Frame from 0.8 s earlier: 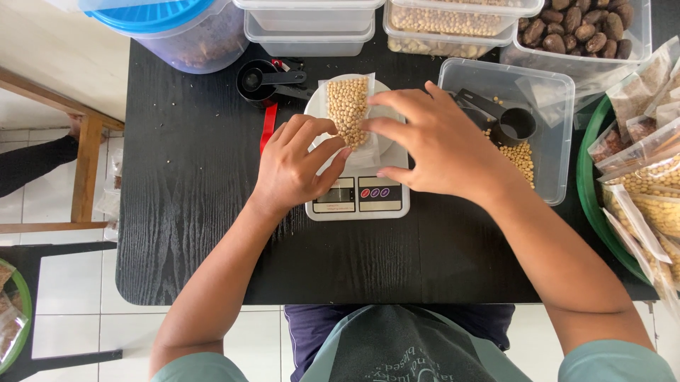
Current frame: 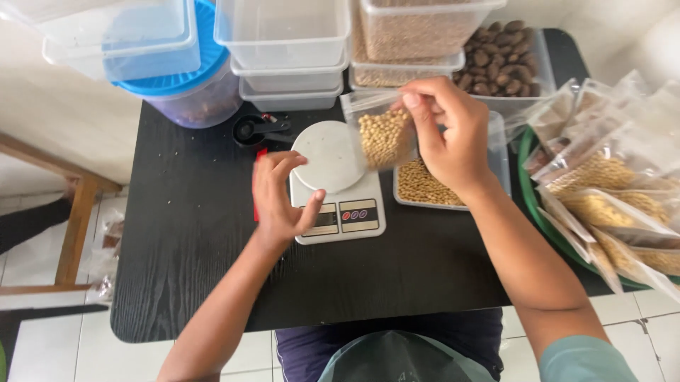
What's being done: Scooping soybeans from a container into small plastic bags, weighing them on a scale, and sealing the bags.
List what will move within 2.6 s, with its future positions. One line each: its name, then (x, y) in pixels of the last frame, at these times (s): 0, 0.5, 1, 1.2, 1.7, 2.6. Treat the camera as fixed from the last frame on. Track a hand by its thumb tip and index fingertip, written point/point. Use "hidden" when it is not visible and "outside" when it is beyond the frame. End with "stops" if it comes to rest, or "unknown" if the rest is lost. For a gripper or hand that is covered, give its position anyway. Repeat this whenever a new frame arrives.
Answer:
small clear zip bag of soybeans: (382, 132) (429, 186) (624, 216) outside outside outside
left hand: (324, 193)/(302, 159) (434, 211)/(416, 190) (589, 234)/(594, 214) (676, 230)/outside outside outside
right hand: (409, 93)/(399, 91) (470, 137)/(453, 131) (610, 222)/(626, 240) outside outside outside

